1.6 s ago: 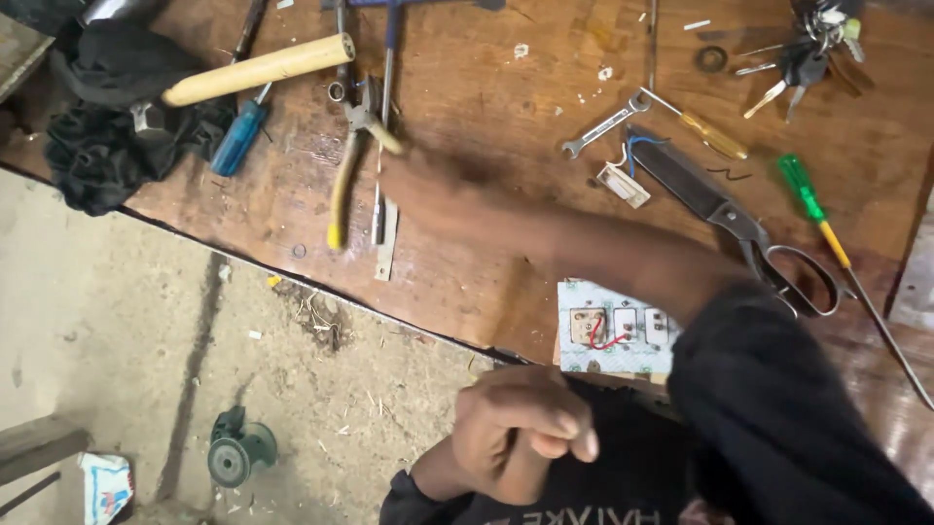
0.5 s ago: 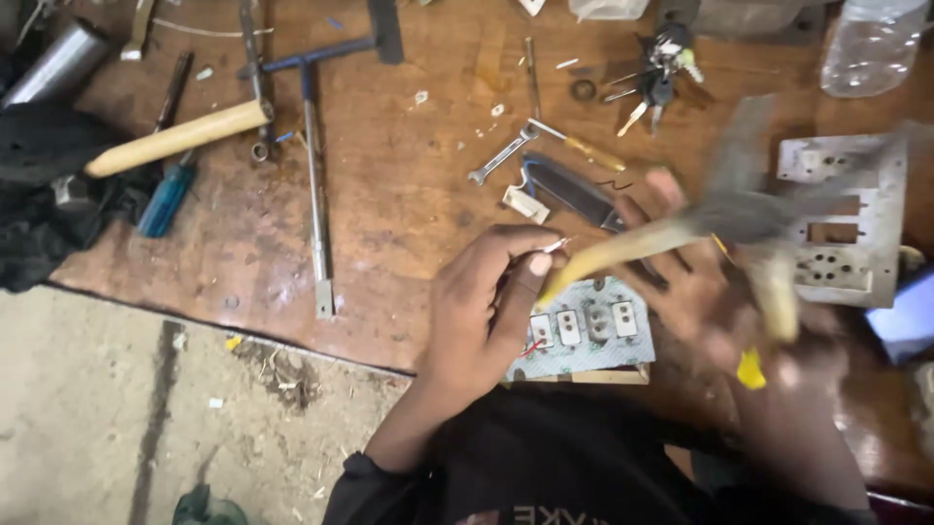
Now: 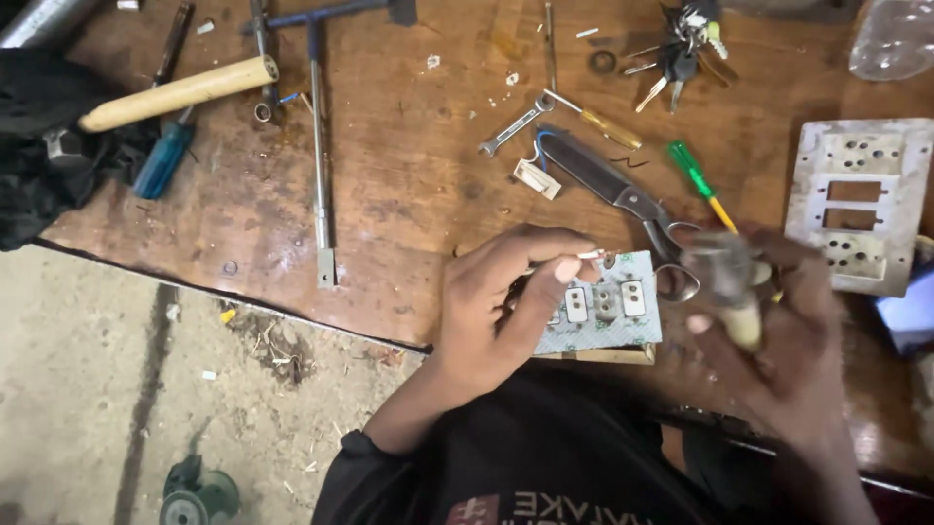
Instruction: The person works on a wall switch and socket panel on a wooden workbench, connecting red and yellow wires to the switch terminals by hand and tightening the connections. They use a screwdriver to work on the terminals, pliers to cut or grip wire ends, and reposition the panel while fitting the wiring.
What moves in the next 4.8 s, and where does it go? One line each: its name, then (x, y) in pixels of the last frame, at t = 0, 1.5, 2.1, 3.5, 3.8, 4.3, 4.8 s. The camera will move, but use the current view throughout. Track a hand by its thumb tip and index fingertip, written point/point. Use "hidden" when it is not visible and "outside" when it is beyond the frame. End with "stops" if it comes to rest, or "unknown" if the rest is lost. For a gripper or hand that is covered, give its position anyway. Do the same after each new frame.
yellow-handled pliers: (733, 299) (687, 306) (704, 290) (713, 286) (717, 283) (717, 293) (650, 329)
white, red and yellow wire: (581, 257) hidden (584, 222) (607, 296) (610, 300) (620, 287) (587, 252)
left hand: (567, 260)/(583, 241) (609, 239)/(610, 231) (579, 232)/(593, 200) (588, 277)/(596, 312) (593, 283)/(595, 317) (612, 293)/(609, 295) (572, 252)/(558, 247)
right hand: (705, 312)/(723, 250) (671, 356)/(673, 346) (674, 376)/(670, 337) (724, 270)/(736, 268) (730, 268)/(741, 260) (695, 295)/(743, 244) (636, 405)/(612, 328)

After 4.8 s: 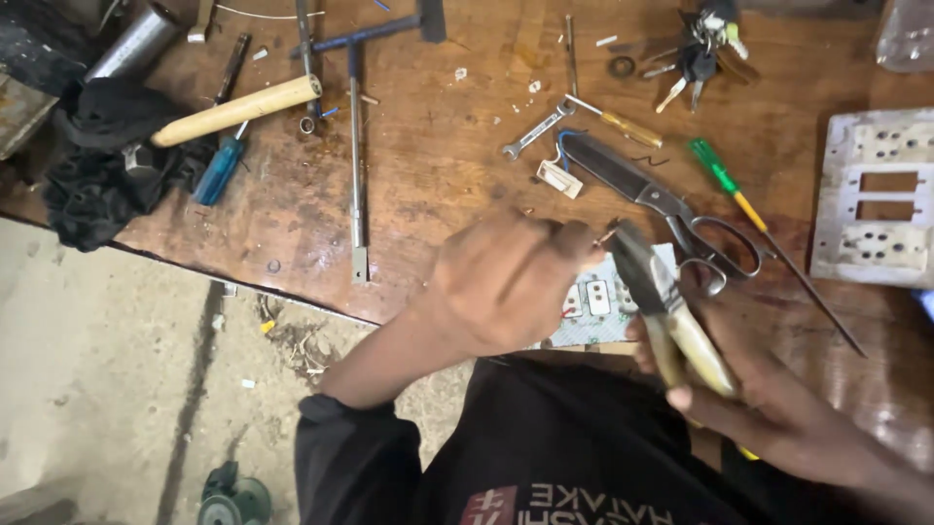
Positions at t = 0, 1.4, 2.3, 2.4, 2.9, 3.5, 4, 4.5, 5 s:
yellow-handled pliers: (674, 324) (710, 278) (706, 304) (713, 300) (730, 323) (640, 408) (741, 295) (714, 284) (675, 280)
white, red and yellow wire: (603, 239) (636, 269) (638, 259) (644, 257) (605, 221) (620, 209) (613, 251) (620, 271) (543, 261)
left hand: (589, 240)/(575, 235) (616, 267)/(620, 258) (628, 268)/(628, 248) (626, 272)/(616, 255) (598, 229)/(608, 210) (600, 220)/(618, 216) (591, 241)/(619, 253) (601, 269)/(611, 281) (574, 237)/(562, 235)
right hand: (662, 401)/(637, 326) (687, 292)/(709, 257) (675, 317)/(698, 258) (678, 330)/(701, 271) (702, 363)/(678, 318) (640, 482)/(604, 438) (681, 313)/(734, 258) (688, 276)/(724, 289) (662, 336)/(653, 294)

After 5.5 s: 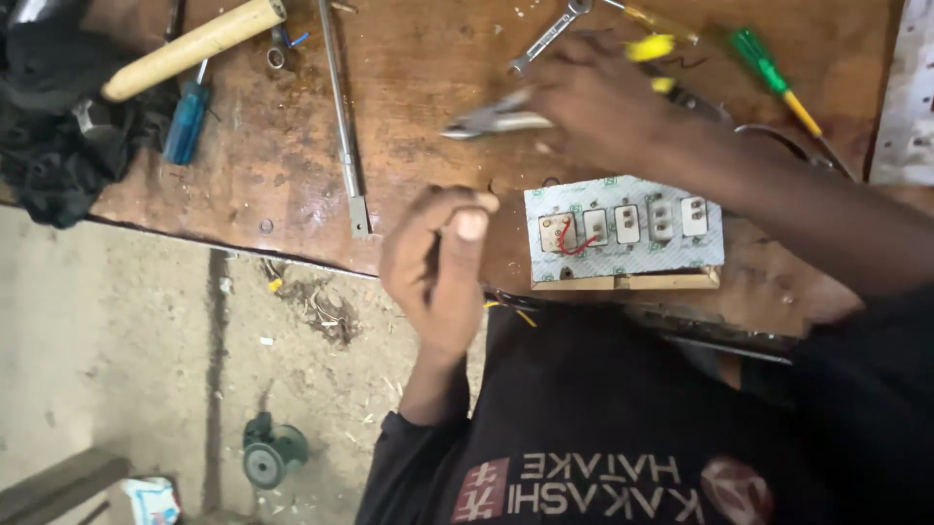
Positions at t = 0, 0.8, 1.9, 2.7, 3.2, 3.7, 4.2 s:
white, red and yellow wire: (489, 198) (713, 276) (685, 217) (680, 226) (686, 229) (675, 237) (683, 241)
pale blue switch panel with wooden frame: (626, 229) (626, 229) (661, 241) (659, 242) (664, 245) stops
left hand: (474, 212)/(482, 206) (710, 292)/(717, 273) (636, 306)/(635, 197) (634, 302)/(641, 200) (632, 310)/(649, 209) (636, 313)/(647, 217) (632, 311)/(648, 220)
right hand: (548, 148)/(530, 112) (694, 286)/(700, 254) (694, 217)/(694, 209) (689, 228)/(688, 217) (698, 231)/(697, 218) (683, 237)/(687, 235) (696, 240)/(700, 236)

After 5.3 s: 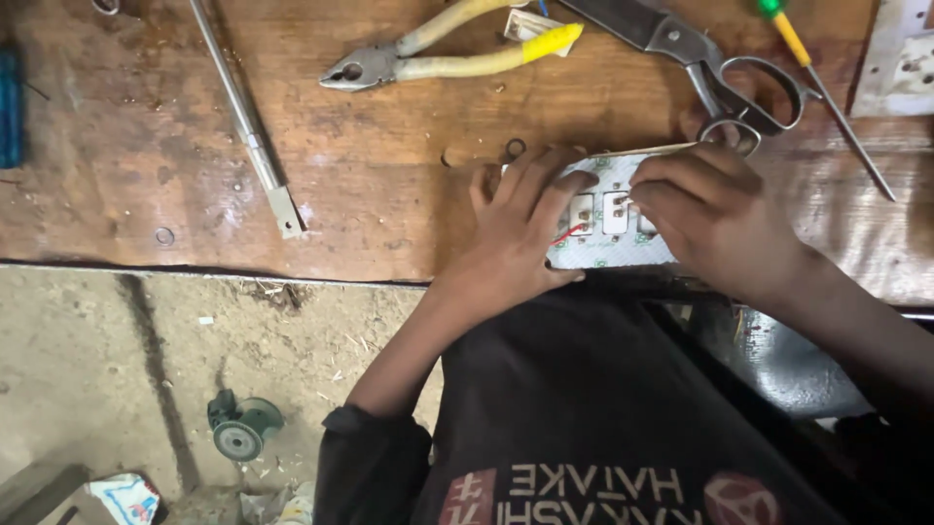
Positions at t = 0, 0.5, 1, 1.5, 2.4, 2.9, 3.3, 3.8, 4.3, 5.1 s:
white, red and yellow wire: (628, 201) (626, 194) (713, 259) (713, 259) (648, 182) (624, 189) (634, 195) (745, 260) (744, 266) (640, 199)
pale blue switch panel with wooden frame: (616, 211) (612, 209) (606, 220) (610, 225) (628, 192) (624, 195) (629, 194) (628, 190) (628, 195) (638, 201)
left hand: (581, 279)/(588, 178) (579, 275)/(593, 182) (579, 282)/(596, 181) (586, 291)/(602, 178) (584, 278)/(597, 150) (580, 272)/(596, 155) (585, 271)/(602, 156) (588, 269)/(607, 153) (589, 269)/(608, 156) (618, 253)/(614, 152)
right hand: (649, 209)/(639, 197) (634, 203)/(635, 191) (639, 193)/(631, 176) (535, 123)/(502, 96) (684, 196)/(658, 165) (657, 197)/(633, 181) (684, 202)/(643, 179) (695, 195)/(637, 179) (705, 187)/(628, 172) (667, 204)/(655, 182)

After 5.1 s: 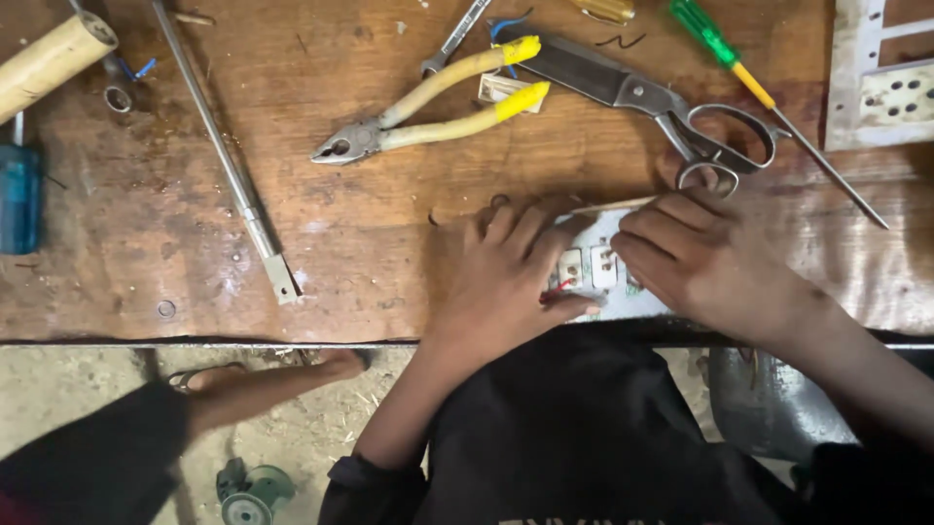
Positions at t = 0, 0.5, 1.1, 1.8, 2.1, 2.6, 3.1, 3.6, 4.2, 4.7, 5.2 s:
yellow-handled pliers: (420, 114) (420, 114) (420, 114) (420, 114) (420, 114) (420, 114) (420, 114) (420, 114) (420, 114) (413, 87) (668, 63)
white, red and yellow wire: (613, 257) (612, 266) (612, 271) (615, 267) (624, 261) (658, 278) (629, 273) (612, 281) (538, 328) (543, 351) (542, 345)
pale blue switch panel with wooden frame: (603, 265) (597, 269) (598, 270) (601, 272) (597, 272) (594, 247) stops
left hand: (595, 310)/(582, 217) (600, 304)/(585, 228) (605, 308)/(590, 229) (608, 306)/(589, 231) (607, 304)/(590, 230) (636, 299)/(638, 255) (600, 275)/(613, 253) (598, 279)/(598, 260) (535, 278)/(543, 269) (549, 343)/(577, 337) (551, 351)/(561, 336)
right hand: (637, 261)/(624, 242) (625, 269)/(619, 254) (626, 275)/(622, 256) (627, 258)/(630, 252) (663, 253)/(661, 255) (664, 274)/(689, 261) (628, 265)/(654, 253) (618, 286)/(634, 274) (624, 170)/(636, 127) (455, 118)/(408, 52) (612, 154)/(652, 49)

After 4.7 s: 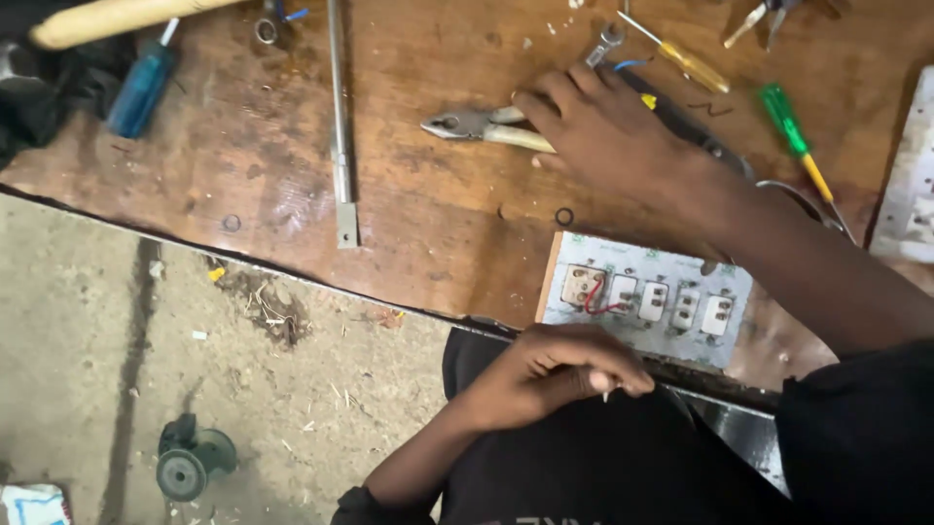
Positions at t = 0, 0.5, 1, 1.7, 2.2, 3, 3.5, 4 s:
yellow-handled pliers: (518, 127) (784, 171) (692, 394) (622, 410) (652, 429) (640, 426) (641, 438) (619, 414)
white, red and yellow wire: (607, 388) (601, 383) (585, 336) (576, 361) (589, 364) (612, 357) (616, 364) (608, 354)
left hand: (617, 382)/(644, 382) (610, 390)/(622, 379) (582, 344)/(582, 337) (592, 350)/(589, 345) (587, 365)/(590, 356) (595, 379)/(609, 359) stops
right hand: (547, 162)/(524, 98) (715, 230)/(769, 152) (678, 437)/(666, 399) (630, 453)/(645, 399) (662, 478)/(689, 425) (642, 462)/(655, 412) (649, 477)/(669, 425) (642, 449)/(661, 399)

